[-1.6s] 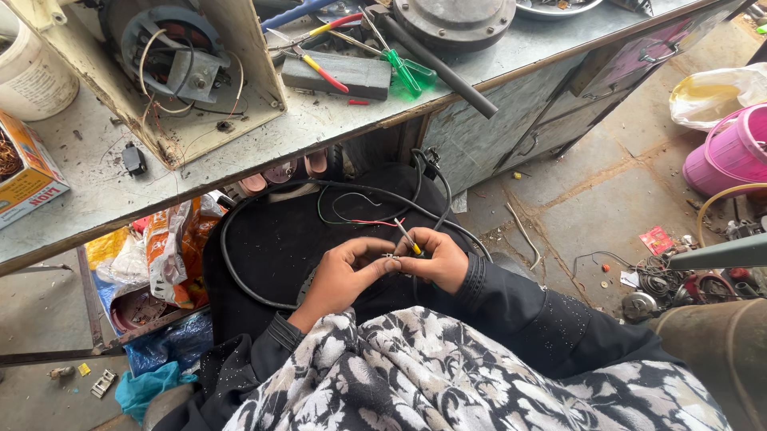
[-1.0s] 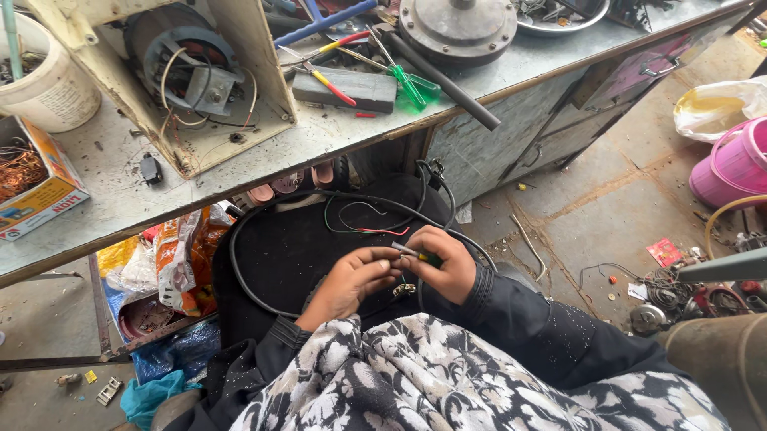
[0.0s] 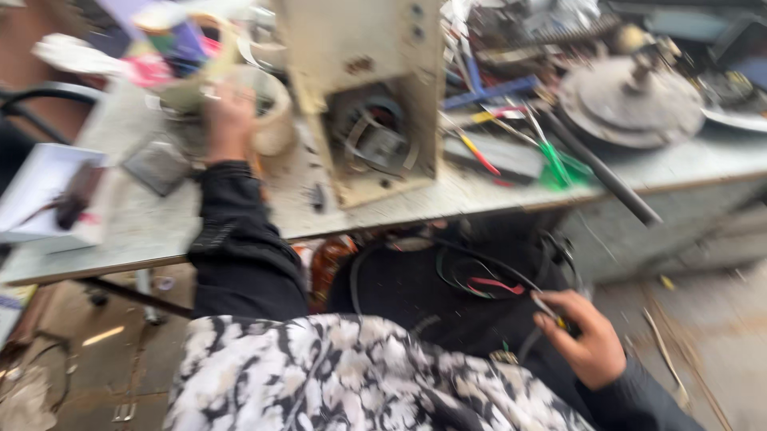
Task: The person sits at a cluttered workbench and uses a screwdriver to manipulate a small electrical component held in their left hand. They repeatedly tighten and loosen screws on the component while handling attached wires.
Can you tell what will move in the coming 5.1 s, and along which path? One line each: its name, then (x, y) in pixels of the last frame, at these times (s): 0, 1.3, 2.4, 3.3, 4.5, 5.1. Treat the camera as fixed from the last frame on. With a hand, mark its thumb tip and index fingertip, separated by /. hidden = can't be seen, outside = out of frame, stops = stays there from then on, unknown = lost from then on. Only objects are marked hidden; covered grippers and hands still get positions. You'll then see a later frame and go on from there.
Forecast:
green-handled screwdriver with yellow collar: (560, 321) (553, 340) (549, 366) (550, 354) (537, 346) (511, 373)
small white electrical switch component: (503, 356) (521, 334) (511, 339) (504, 328) (483, 303) (481, 306)
left hand: (253, 46)/(224, 18) (510, 349)/(517, 335) (511, 355)/(526, 329) (509, 347)/(520, 322) (483, 309)/(492, 294) (483, 312)/(492, 299)
right hand: (539, 320)/(538, 297) (534, 345)/(530, 327) (538, 367)/(534, 343) (525, 355)/(527, 346) (547, 364)/(527, 332) (523, 386)/(505, 357)

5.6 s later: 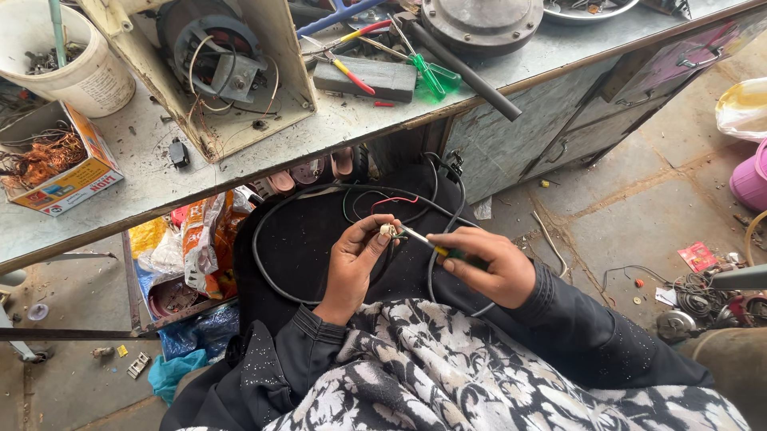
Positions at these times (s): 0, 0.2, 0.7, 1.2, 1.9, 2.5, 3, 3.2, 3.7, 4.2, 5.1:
green-handled screwdriver with yellow collar: (441, 250) (441, 253) (440, 254) (448, 258) (444, 250) (429, 246) (442, 243) (442, 237) (460, 240) (436, 239) (434, 240)
small white electrical switch component: (388, 231) (390, 232) (390, 233) (402, 243) (397, 234) (394, 234) (393, 233) (406, 242) (398, 240) (411, 247) (415, 251)
left hand: (384, 235)/(391, 218) (386, 235)/(393, 220) (387, 236)/(394, 221) (397, 245)/(403, 231) (395, 239)/(402, 227) (392, 237)/(400, 227) (391, 238)/(399, 228) (399, 243)/(407, 234) (393, 243)/(400, 232) (409, 253)/(412, 239) (412, 258)/(415, 243)
right hand: (448, 262)/(431, 236) (448, 265)/(427, 245) (451, 264)/(428, 246) (458, 265)/(436, 252) (455, 267)/(432, 242) (449, 263)/(425, 239) (453, 256)/(444, 233) (449, 251)/(450, 230) (443, 256)/(448, 242) (422, 253)/(422, 248) (425, 255)/(429, 249)

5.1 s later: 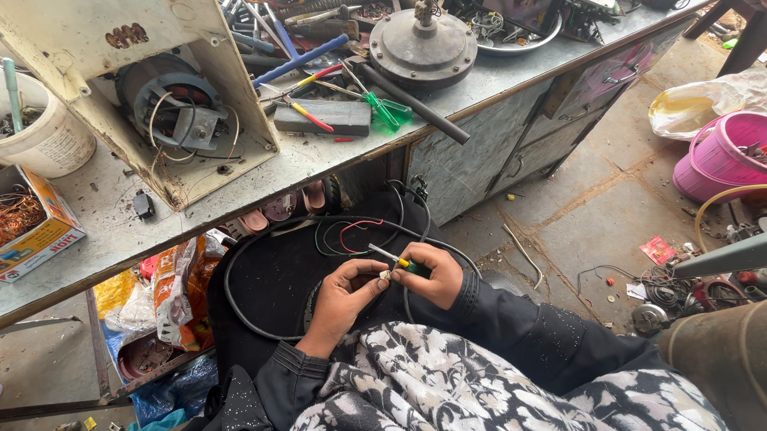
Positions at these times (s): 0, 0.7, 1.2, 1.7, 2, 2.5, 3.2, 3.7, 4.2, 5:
green-handled screwdriver with yellow collar: (401, 262) (403, 264) (405, 261) (404, 260) (405, 263) (402, 261) (396, 259) (415, 237) (398, 259) (398, 261)
small white electrical switch component: (385, 275) (385, 277) (384, 275) (383, 275) (385, 273) (384, 273) (382, 272) (395, 250) (383, 271) (383, 275)
right hand: (395, 278)/(398, 271) (397, 280)/(398, 271) (395, 277)/(397, 273) (395, 278)/(394, 272) (397, 278)/(395, 270) (395, 277)/(395, 273) (392, 280)/(385, 263) (400, 261)/(396, 248) (391, 279)/(386, 267) (390, 282)/(386, 269)

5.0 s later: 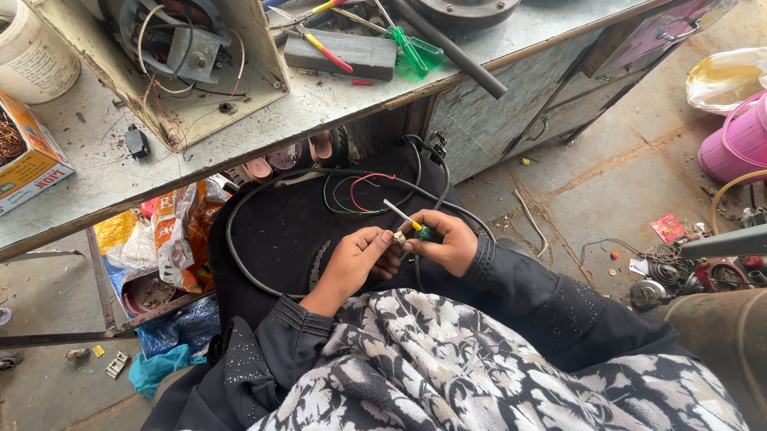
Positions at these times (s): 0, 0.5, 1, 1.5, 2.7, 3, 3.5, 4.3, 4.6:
green-handled screwdriver with yellow collar: (416, 225) (416, 224) (415, 226) (413, 226) (416, 227) (399, 250) (402, 251) (399, 257) (401, 247)
left hand: (390, 236)/(397, 245) (391, 242)/(396, 242) (392, 243)/(395, 239) (388, 238)/(394, 240) (379, 229)/(395, 234) (375, 228)/(397, 232) (389, 242)/(401, 231) (380, 239)/(400, 222) (380, 237)/(397, 218)
right hand: (406, 246)/(402, 233) (408, 247)/(404, 232) (407, 248)/(404, 233) (406, 249)/(403, 234) (406, 246)/(402, 232) (409, 258)/(390, 232) (412, 257)/(400, 240) (404, 265)/(386, 244) (402, 258)/(389, 236)

